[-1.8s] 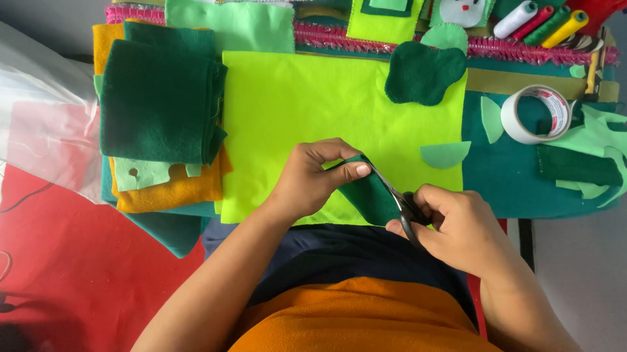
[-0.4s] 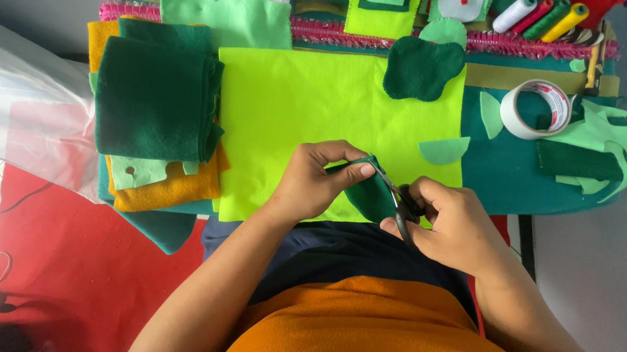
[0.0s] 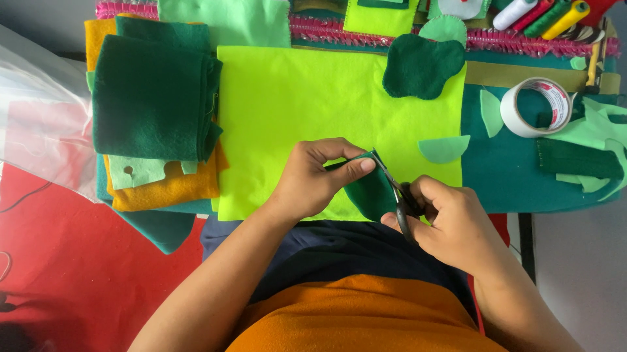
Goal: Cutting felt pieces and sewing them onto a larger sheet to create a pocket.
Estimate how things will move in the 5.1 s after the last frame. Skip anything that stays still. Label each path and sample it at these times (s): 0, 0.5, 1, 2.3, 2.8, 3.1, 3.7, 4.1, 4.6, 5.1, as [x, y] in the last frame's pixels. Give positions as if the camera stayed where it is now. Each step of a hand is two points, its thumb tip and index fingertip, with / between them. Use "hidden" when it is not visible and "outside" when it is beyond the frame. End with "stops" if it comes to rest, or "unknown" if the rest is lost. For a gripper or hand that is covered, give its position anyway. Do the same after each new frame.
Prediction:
black-handled scissors: [400, 196] [400, 199] [397, 200] [401, 191] [437, 164] [465, 162] [467, 171] [468, 165] [483, 161] [509, 187]
dark green felt square: [371, 191] [372, 192] [370, 192] [377, 195] [379, 176] [373, 167] [374, 167] [371, 161] [382, 175] [379, 182]
tiny dark green felt sliver: hidden hidden [383, 168] [391, 152] [377, 144] stops
left hand: [374, 163]/[374, 164] [375, 164]/[376, 164] [373, 165]/[375, 167] [381, 163]/[384, 165] [366, 147]/[370, 148] [352, 138]/[358, 138] [364, 155]/[367, 151] [354, 138]/[368, 139] [369, 170]/[368, 164] [333, 146]/[309, 175]
right hand: [387, 215]/[409, 216] [386, 220]/[410, 217] [382, 216]/[405, 217] [386, 207]/[411, 210] [410, 196]/[427, 161] [413, 177]/[441, 151] [416, 173]/[451, 149] [416, 169]/[452, 145] [417, 174]/[459, 140] [437, 172]/[492, 153]

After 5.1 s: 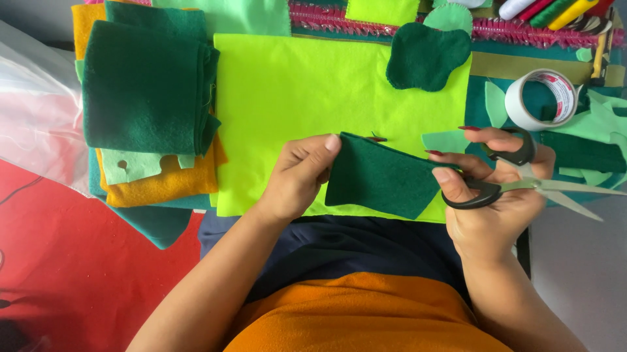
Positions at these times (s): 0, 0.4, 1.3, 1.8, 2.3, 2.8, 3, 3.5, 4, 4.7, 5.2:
black-handled scissors: [517, 183] [539, 135] [438, 201] [438, 157] [431, 161] [435, 164] [437, 166] [442, 170] stops
dark green felt square: [382, 178] [399, 113] [354, 112] [358, 115] [342, 103] [334, 109] [331, 108] [320, 106] [324, 119] [347, 112] [378, 157]
tiny dark green felt sliver: [378, 139] [378, 139] [378, 139] [378, 139] [378, 139] [378, 139] [380, 137] [382, 134] [394, 124] hidden hidden
left hand: [334, 140]/[310, 171] [370, 171]/[297, 110] [362, 159]/[352, 124] [371, 166]/[351, 105] [356, 141]/[321, 84] [353, 147]/[323, 102] [338, 135]/[320, 98] [334, 123]/[304, 87] [342, 132]/[316, 102] [383, 158]/[334, 98] [347, 152]/[327, 96]
right hand: [442, 168]/[500, 148] [448, 138]/[489, 122] [395, 228]/[415, 205] [397, 186]/[432, 160] [423, 183]/[437, 152] [382, 147]/[396, 127] [378, 143]/[386, 144] [386, 135]/[391, 134] [399, 133]/[406, 127] [502, 136]/[478, 138] [421, 157]/[426, 171]

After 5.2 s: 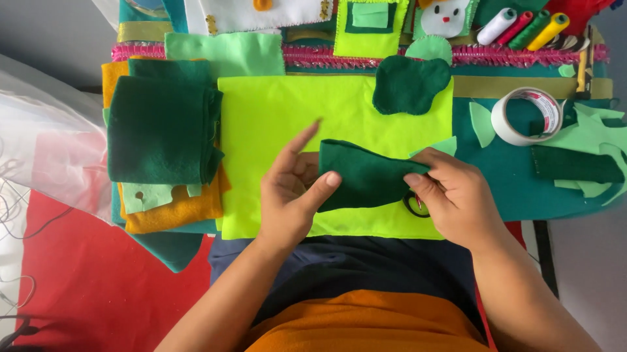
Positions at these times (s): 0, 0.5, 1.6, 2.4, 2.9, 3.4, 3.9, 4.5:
black-handled scissors: [414, 200] [414, 200] [446, 167] [429, 150] [434, 151] [442, 176] [419, 167] [414, 166]
dark green felt square: [367, 177] [358, 177] [338, 175] stops
left hand: [336, 174]/[317, 125] [329, 162]/[303, 123] [347, 184]/[314, 127] [336, 189]/[332, 141] [348, 216]/[345, 209] [338, 219]/[343, 218] stops
right hand: [408, 175]/[416, 188] [408, 164]/[407, 171] [459, 195]/[469, 177] [433, 177]/[446, 165] [435, 169]/[450, 164] [436, 184]/[452, 182] [425, 185]/[436, 180] [420, 183]/[433, 178]

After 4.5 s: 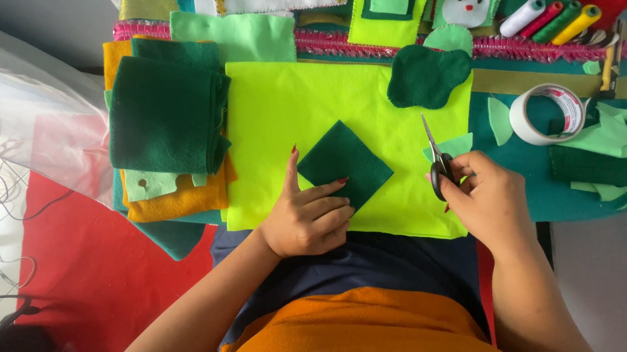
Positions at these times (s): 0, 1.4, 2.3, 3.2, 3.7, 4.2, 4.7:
black-handled scissors: [438, 162] [451, 195] [451, 227] [437, 229] [433, 204] [418, 215] [418, 215]
dark green felt square: [346, 167] [377, 137] [386, 169] [376, 180] [350, 143] [373, 160] [396, 158]
light green felt semicircle: [450, 148] [450, 148] [450, 148] [450, 148] [450, 148] [446, 149] [415, 144]
left hand: [349, 218]/[350, 215] [367, 149]/[371, 110] [373, 193]/[386, 147] [373, 209]/[385, 161] [359, 172]/[354, 123] [381, 184]/[376, 142] [400, 186]/[388, 122]
right hand: [432, 179]/[446, 174] [445, 201]/[442, 195] [458, 244]/[434, 227] [434, 251]/[423, 231] [432, 224]/[442, 193] [452, 143]/[464, 147] [440, 142]/[447, 151]

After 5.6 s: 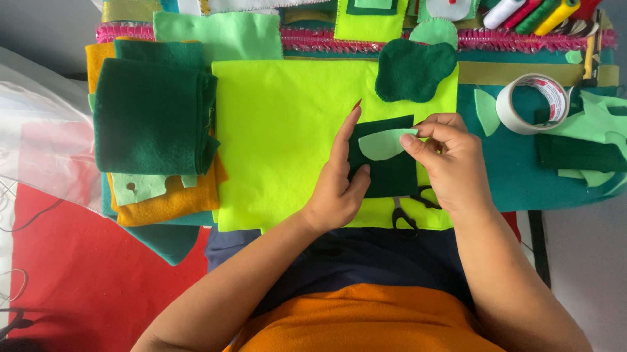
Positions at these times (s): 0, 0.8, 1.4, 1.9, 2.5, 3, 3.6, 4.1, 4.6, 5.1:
black-handled scissors: [408, 205] [408, 205] [408, 205] [408, 205] [408, 205] [408, 205] [408, 205] [408, 205] [407, 203] [465, 170]
dark green felt square: [382, 158] [383, 161] [381, 164] [381, 164] [385, 168] [383, 163] [376, 158] [373, 131] [360, 144] [353, 154]
light green felt semicircle: [385, 144] [385, 147] [385, 153] [383, 151] [387, 151] [382, 145] [375, 139] [373, 111] [365, 122] [353, 133]
left hand: [365, 166]/[354, 109] [371, 157]/[348, 100] [371, 156]/[348, 99] [375, 159]/[352, 100] [375, 160]/[357, 102] [367, 145]/[375, 145] [358, 135]/[360, 115] [351, 155]/[324, 106] [335, 172]/[313, 124] [332, 171]/[311, 133]
right hand: [402, 139]/[409, 135] [401, 147]/[408, 139] [400, 151]/[405, 149] [407, 155]/[423, 135] [407, 145]/[428, 121] [396, 136]/[409, 122] [397, 131]/[406, 112] [419, 201]/[431, 180] [406, 236]/[421, 199] [471, 183]/[487, 163]

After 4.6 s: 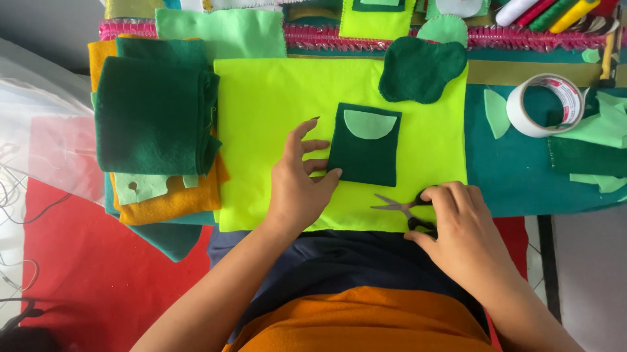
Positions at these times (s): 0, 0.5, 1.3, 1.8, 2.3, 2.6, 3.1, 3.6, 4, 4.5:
black-handled scissors: [411, 208] [473, 173] [479, 176] stops
dark green felt square: [364, 145] [357, 155] [357, 155] [359, 158] [360, 158] [360, 159] [358, 158] [360, 160] stops
light green felt semicircle: [369, 124] [358, 135] [360, 135] [363, 138] [365, 139] [364, 139] [361, 138] [361, 141] [363, 148] [361, 152]
left hand: [338, 173]/[316, 124] [335, 172]/[315, 133] [331, 183]/[313, 143] [327, 183]/[306, 138] [324, 183]/[307, 139] [327, 184]/[307, 140] [330, 178]/[311, 136] [332, 175]/[333, 149] [329, 183]/[334, 157] [328, 186]/[332, 161]
right hand: [410, 239]/[426, 202] [479, 186]/[496, 165] [388, 169]/[393, 173] [388, 173]/[392, 180] [388, 174]/[391, 181] [391, 176]/[392, 180] [391, 173]/[395, 169] [383, 170]/[383, 161] [385, 173]/[385, 169] [379, 176]/[383, 171]

